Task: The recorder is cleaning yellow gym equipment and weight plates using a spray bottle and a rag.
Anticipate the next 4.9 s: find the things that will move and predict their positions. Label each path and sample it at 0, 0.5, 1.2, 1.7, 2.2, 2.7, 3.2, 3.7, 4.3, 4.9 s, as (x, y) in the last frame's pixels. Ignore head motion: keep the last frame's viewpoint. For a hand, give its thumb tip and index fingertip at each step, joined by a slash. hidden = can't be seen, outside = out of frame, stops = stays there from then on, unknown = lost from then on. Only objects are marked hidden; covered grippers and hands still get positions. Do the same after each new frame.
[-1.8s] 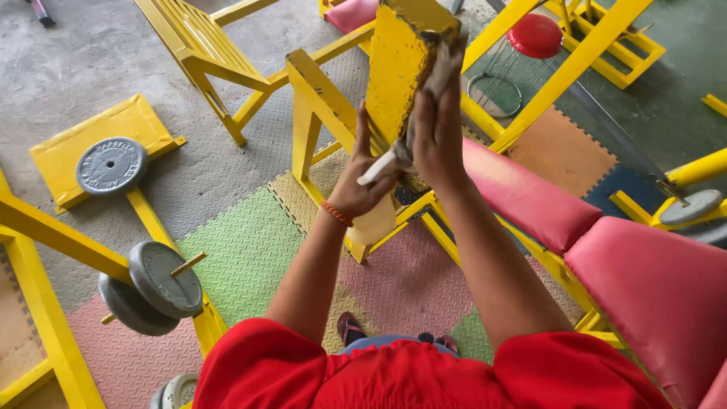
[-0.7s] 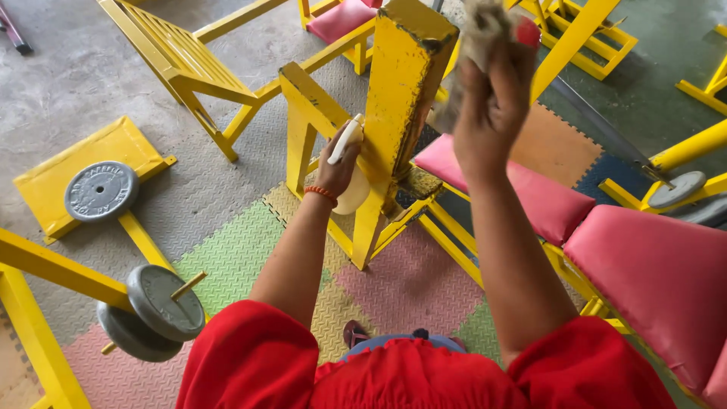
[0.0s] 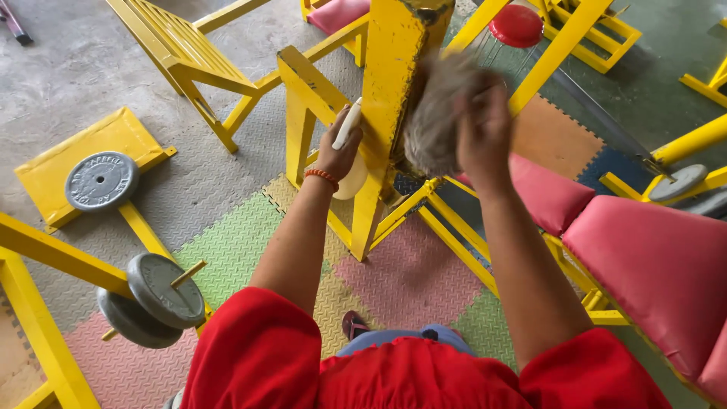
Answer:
white spray bottle: (348, 155) (346, 158) (356, 155) (358, 153) (349, 153) (339, 151) (334, 144) (332, 140) stops
gray cleaning rag: (441, 114) (379, 126) (467, 113) (488, 60) (408, 33) (394, 119) (451, 37) (384, 133) (459, 39) (445, 77)
left hand: (358, 134)/(355, 111) (361, 134)/(352, 109) (367, 137)/(360, 115) (368, 134)/(365, 111) (362, 138)/(361, 114) (349, 136)/(351, 110) (346, 126)/(346, 106) (344, 125)/(344, 105) (346, 124)/(343, 97) (347, 125)/(347, 101)
right hand: (456, 102)/(474, 76) (382, 130)/(380, 114) (486, 47)/(463, 50) (532, 26)/(512, 24) outside (379, 145)/(369, 112) (382, 40)/(389, 8) (373, 147)/(370, 120) (481, 35)/(473, 3) (458, 55)/(440, 56)

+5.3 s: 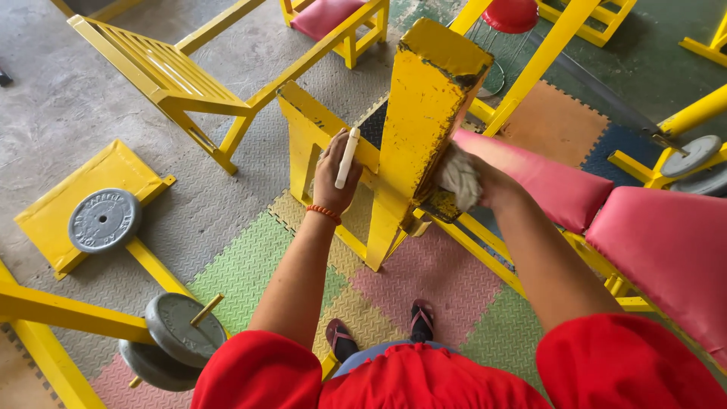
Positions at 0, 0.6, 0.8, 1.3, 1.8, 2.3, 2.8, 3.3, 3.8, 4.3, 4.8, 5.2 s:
white spray bottle: (344, 176) (337, 170) (333, 170) (334, 171) (338, 175) (382, 176) (410, 197) (409, 204) (389, 202) (372, 203) (362, 211) (356, 218)
gray cleaning rag: (458, 176) (411, 94) (387, 182) (407, 187) (392, 173) (441, 210) (429, 179) (437, 175) (414, 191) (398, 198) (378, 205) (383, 188)
left hand: (356, 161)/(353, 136) (349, 167)/(342, 135) (346, 164)/(343, 137) (344, 162)/(344, 136) (351, 164)/(347, 138) (395, 156)/(375, 140) (419, 174)/(403, 160) (414, 185)/(401, 170) (395, 188)/(378, 175) (381, 193)/(365, 183) (370, 204)/(353, 198) (362, 210)/(346, 203)
right hand: (511, 36)/(482, 56) (371, 95)/(372, 52) (370, 198)/(361, 174) (390, 206)/(381, 186) (365, 186)/(363, 170) (437, 199)/(436, 190) (433, 123)/(420, 124) (419, 147)/(400, 161) (404, 168)/(394, 174) (399, 189)/(394, 190) (395, 206)/(393, 207) (389, 209)/(388, 200)

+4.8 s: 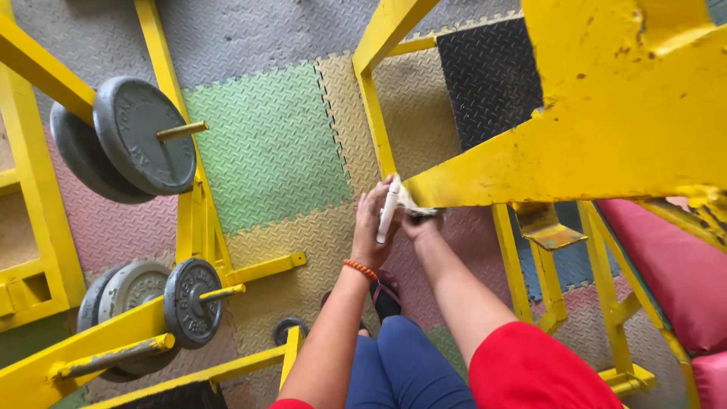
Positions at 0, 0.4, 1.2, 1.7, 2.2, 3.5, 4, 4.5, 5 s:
white spray bottle: (387, 214) (374, 212) (366, 225) (370, 222) (365, 236) outside outside outside outside
gray cleaning rag: (416, 204) (438, 194) (419, 180) (421, 177) (451, 162) outside outside outside outside
left hand: (406, 211)/(390, 186) (390, 207)/(376, 182) (380, 224)/(370, 200) (383, 220)/(376, 198) (386, 233)/(377, 198) outside outside outside outside
right hand: (435, 224)/(431, 220) (424, 227)/(433, 214) (412, 200)/(410, 192) (409, 190)/(408, 180) (431, 196)/(431, 172) outside outside outside unknown

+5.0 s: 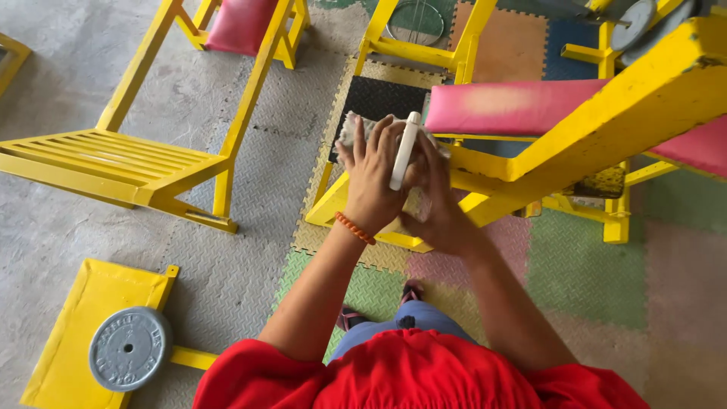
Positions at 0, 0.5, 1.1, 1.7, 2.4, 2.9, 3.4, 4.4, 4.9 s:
white spray bottle: (406, 170) (469, 196) (443, 228) (421, 224) (418, 208) (431, 219) (425, 221) (392, 205) (399, 202)
gray cleaning rag: (366, 136) (380, 140) (359, 137) (339, 132) (375, 127) (368, 159) (343, 181) (352, 202) (355, 208)
left hand: (420, 166)/(407, 128) (455, 184)/(453, 145) (356, 123)/(355, 115) (403, 147)/(399, 119) (376, 146)/(361, 117) (386, 176)/(369, 159) (369, 190)/(342, 178) (357, 190)/(356, 186) (350, 197)/(352, 198)
right hand: (397, 212)/(419, 131) (460, 176)/(493, 129) (424, 206)/(431, 194) (417, 198)/(421, 189) (405, 196)/(403, 180) (417, 212)/(409, 197) (413, 216)/(404, 207) (385, 203)/(378, 202) (394, 199)/(388, 196)

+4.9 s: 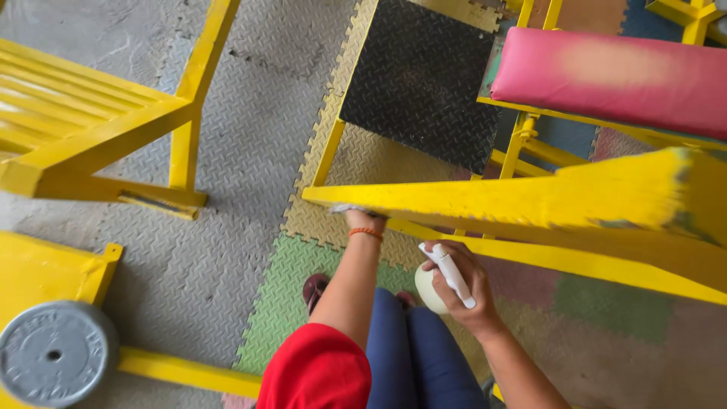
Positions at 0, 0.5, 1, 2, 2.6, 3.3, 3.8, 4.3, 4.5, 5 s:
white spray bottle: (443, 281) (482, 303) (536, 322) (427, 260) (483, 290) (541, 331) (545, 345) (513, 359) (424, 313) (304, 268)
gray cleaning rag: (352, 210) (386, 184) (363, 168) (435, 157) (499, 146) (426, 136) (546, 191) (483, 145) (526, 160) (508, 163)
left hand: (347, 195)/(349, 193) (392, 143)/(393, 170) (375, 159)/(369, 155) (431, 150)/(441, 176) (471, 202)/(523, 158) (464, 187)/(495, 125) (540, 232)/(586, 178) (491, 172)/(519, 130) (503, 188)/(575, 131) (476, 190)/(511, 143)
right hand: (434, 272)/(425, 263) (479, 286)/(469, 254) (525, 304)/(510, 270) (423, 232)/(439, 193) (508, 258)/(537, 226) (543, 293)/(565, 247) (564, 307)/(587, 273) (542, 310)/(563, 290) (467, 262)/(462, 252) (331, 233)/(357, 225)

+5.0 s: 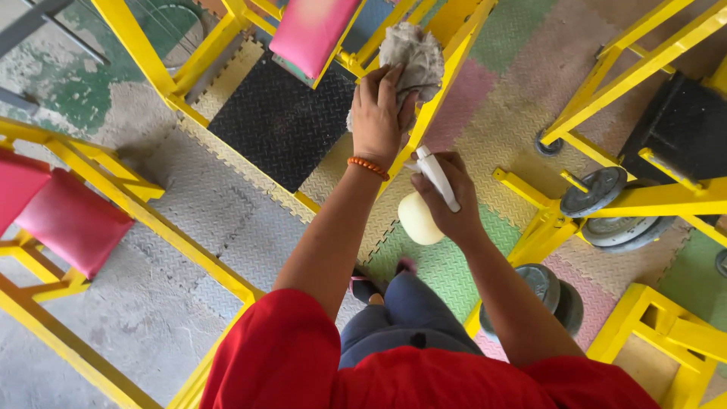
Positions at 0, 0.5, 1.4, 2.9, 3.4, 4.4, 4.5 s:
white spray bottle: (428, 200) (429, 211) (379, 207) (396, 229) (410, 210) (433, 149) (424, 144)
gray cleaning rag: (407, 70) (368, 87) (363, 170) (397, 132) (374, 134) (398, 37) (404, 25)
left hand: (414, 94)/(397, 65) (380, 108)/(346, 88) (376, 187)/(358, 175) (407, 136)/(374, 123) (399, 147)/(365, 133) (418, 45)/(408, 19) (418, 37)/(413, 8)
right hand: (416, 181)/(416, 167) (416, 195)/(414, 180) (367, 201)/(367, 192) (389, 221)/(387, 214) (405, 197)/(402, 187) (427, 127)/(426, 113) (417, 122)/(416, 107)

